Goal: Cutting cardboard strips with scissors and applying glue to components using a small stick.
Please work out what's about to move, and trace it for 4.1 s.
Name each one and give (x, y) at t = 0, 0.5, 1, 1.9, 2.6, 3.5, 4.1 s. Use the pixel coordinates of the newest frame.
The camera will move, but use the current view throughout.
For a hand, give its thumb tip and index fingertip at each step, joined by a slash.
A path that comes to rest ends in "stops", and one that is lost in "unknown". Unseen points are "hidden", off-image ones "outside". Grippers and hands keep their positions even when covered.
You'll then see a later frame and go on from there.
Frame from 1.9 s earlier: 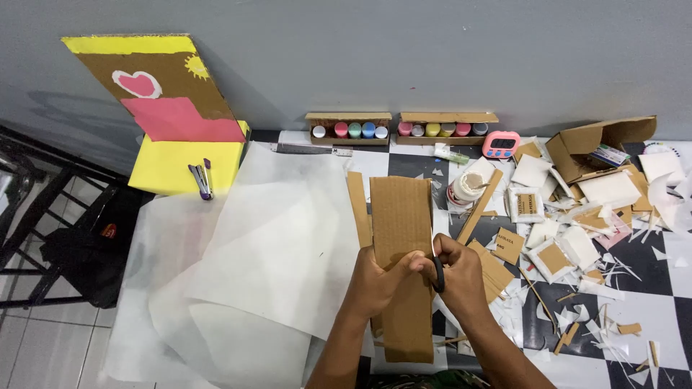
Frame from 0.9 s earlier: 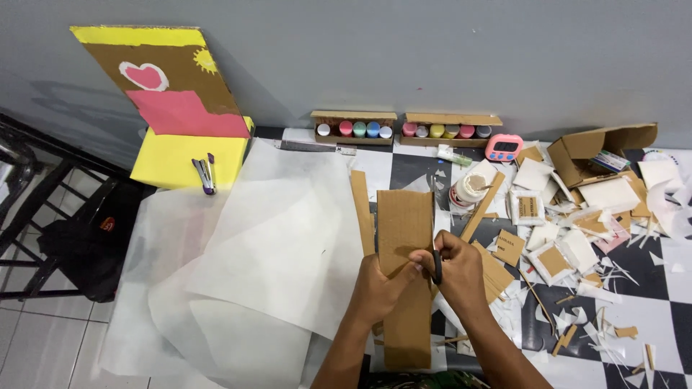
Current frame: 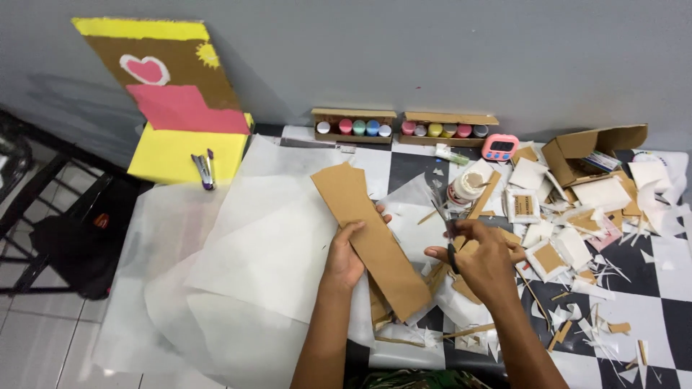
black-handled scissors: (448, 231) (441, 250) (439, 254) (439, 254) (433, 259) (436, 280) (430, 281)
long wide cardboard strip: (371, 242) (369, 221) (371, 194) (364, 202) (368, 176) (494, 206) (490, 205)
left hand: (366, 223)/(372, 203) (376, 223)/(381, 200) (411, 241)/(392, 223) (383, 248)/(381, 229) (389, 247)/(373, 228) (403, 232)/(401, 234) (395, 230)/(393, 245)
right hand: (427, 251)/(452, 234) (414, 273)/(433, 261) (420, 266)/(435, 257) (421, 274)/(447, 252) (418, 278)/(433, 249) (426, 309)/(419, 285) (421, 311)/(430, 298)

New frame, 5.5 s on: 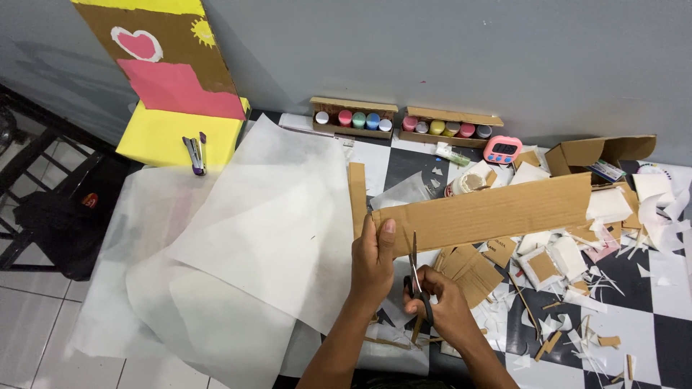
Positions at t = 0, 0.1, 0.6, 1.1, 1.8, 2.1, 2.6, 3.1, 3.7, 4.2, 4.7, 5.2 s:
black-handled scissors: (416, 281) (417, 282) (418, 281) (419, 276) (423, 270) (427, 264) (429, 256) (432, 267) (419, 281) (417, 283) (417, 283) (415, 271)
long wide cardboard strip: (482, 214) (482, 214) (477, 214) (478, 214) (481, 219) (488, 224) (475, 227) (475, 227) (475, 227) (473, 230) (513, 236) (519, 243)
small cardboard rectangle: hidden hidden hidden hidden hidden (407, 241) (388, 219) (388, 228) (375, 235) stops
left hand: (391, 224)/(387, 240) (389, 224)/(386, 239) (391, 225)/(390, 235) (392, 224)/(393, 232) (399, 228)/(395, 240) (408, 233)/(402, 248) (376, 217)/(383, 211) (381, 220)/(373, 225) (374, 219)/(377, 218) (351, 217)/(381, 209) (345, 216)/(379, 207) (353, 217)/(378, 204)
right hand: (403, 306)/(412, 296) (405, 307)/(411, 297) (404, 303)/(414, 295) (405, 300)/(429, 301) (403, 288)/(432, 292) (407, 277)/(420, 280) (407, 272)/(432, 275) (416, 284)/(441, 276) (425, 304)/(421, 293) (452, 264)/(427, 234) (471, 257)/(456, 222) (404, 269)/(421, 244)

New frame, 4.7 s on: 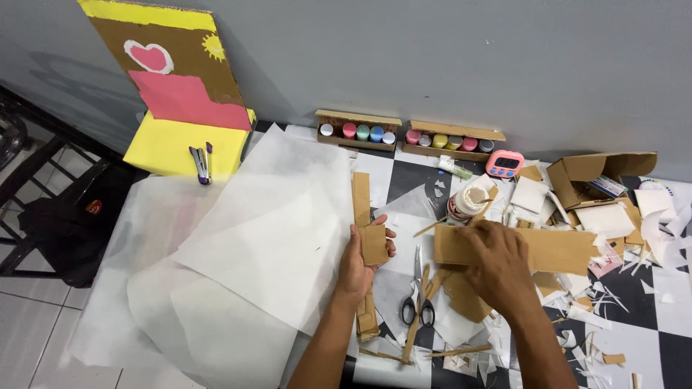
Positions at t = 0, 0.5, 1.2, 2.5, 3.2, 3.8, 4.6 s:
black-handled scissors: (417, 294) (418, 282) (425, 286) (430, 271) (439, 252) stops
small cardboard rectangle: (374, 245) (374, 245) (378, 246) (377, 247) (432, 273) stops
small translucent white paper sheet: (403, 259) (403, 259) (403, 259) (403, 259) (403, 259) (426, 242) (420, 246)
left hand: (349, 226)/(383, 217) (357, 227)/(381, 214) (371, 230)/(387, 221) (378, 233)/(384, 229) (428, 256)/(432, 260) (381, 201)/(382, 204) (404, 219)/(401, 222)
right hand: (473, 269)/(459, 233) (407, 280)/(424, 255) (421, 281)/(427, 260) (425, 277)/(433, 258) (432, 276)/(434, 281) (437, 274)/(443, 278) (439, 275)/(447, 280)

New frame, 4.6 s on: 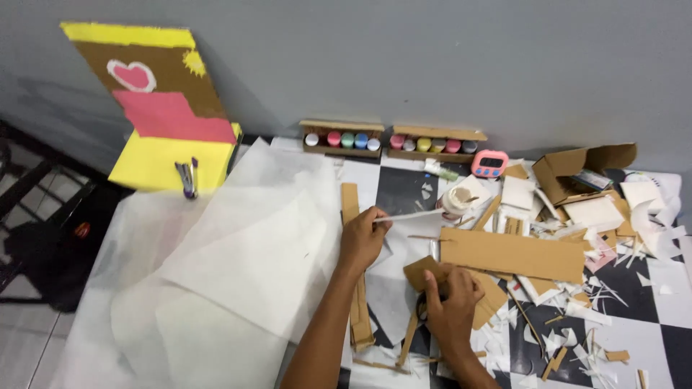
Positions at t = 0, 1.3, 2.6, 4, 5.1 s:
small cardboard rectangle: (423, 273) (403, 270) (432, 256) (407, 250) (406, 257)
small translucent white paper sheet: (400, 243) (387, 224) (368, 233) (367, 210) (367, 210)
left hand: (389, 222)/(386, 225) (327, 213)/(338, 219) (291, 226)/(337, 231) (396, 258)/(397, 252) (399, 254)/(404, 235)
right hand: (427, 277)/(437, 282) (416, 270)/(416, 278) (439, 250)/(448, 257) (432, 237)/(425, 227) (418, 252)/(418, 229)

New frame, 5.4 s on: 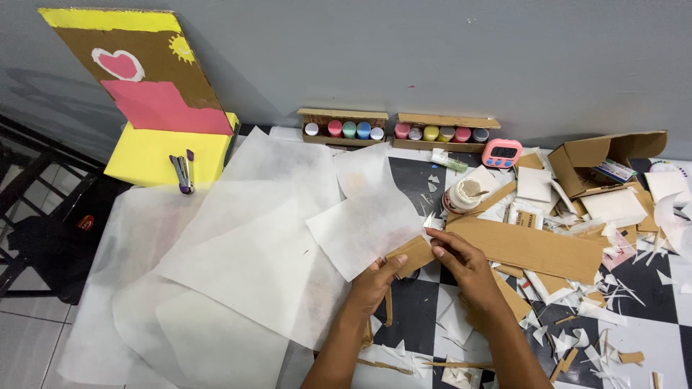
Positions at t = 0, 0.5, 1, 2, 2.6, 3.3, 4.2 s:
small cardboard rectangle: (411, 256) (409, 257) (412, 255) (432, 235) (434, 237) (417, 201) (411, 206)
left hand: (404, 256)/(407, 243) (402, 255)/(404, 242) (397, 245)/(408, 247) (414, 261)/(400, 279) (427, 244)/(433, 220) (428, 193)/(436, 181) (406, 191)/(428, 179)
right hand: (434, 248)/(423, 230) (428, 259)/(428, 231) (422, 264)/(422, 232) (440, 249)/(440, 239) (440, 250)/(442, 229) (446, 251)/(441, 263) (483, 193)/(493, 188)

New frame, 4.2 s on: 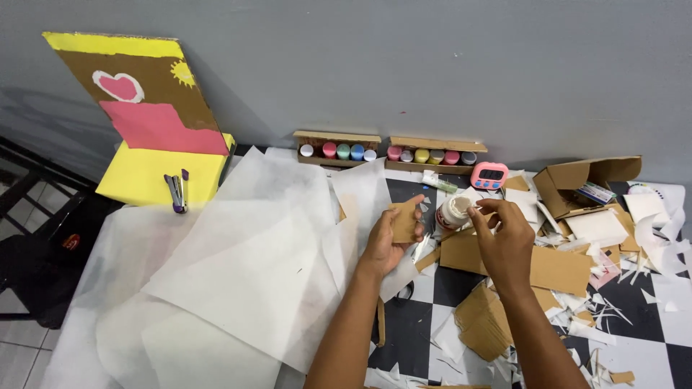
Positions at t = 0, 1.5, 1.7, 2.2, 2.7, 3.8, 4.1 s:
left hand: (398, 209)/(419, 197) (409, 222)/(427, 207) (410, 223)/(429, 203) stops
right hand: (471, 210)/(480, 206) (466, 203)/(469, 204) (466, 206)/(467, 206) (465, 201)/(466, 204) (469, 203)/(472, 207) stops

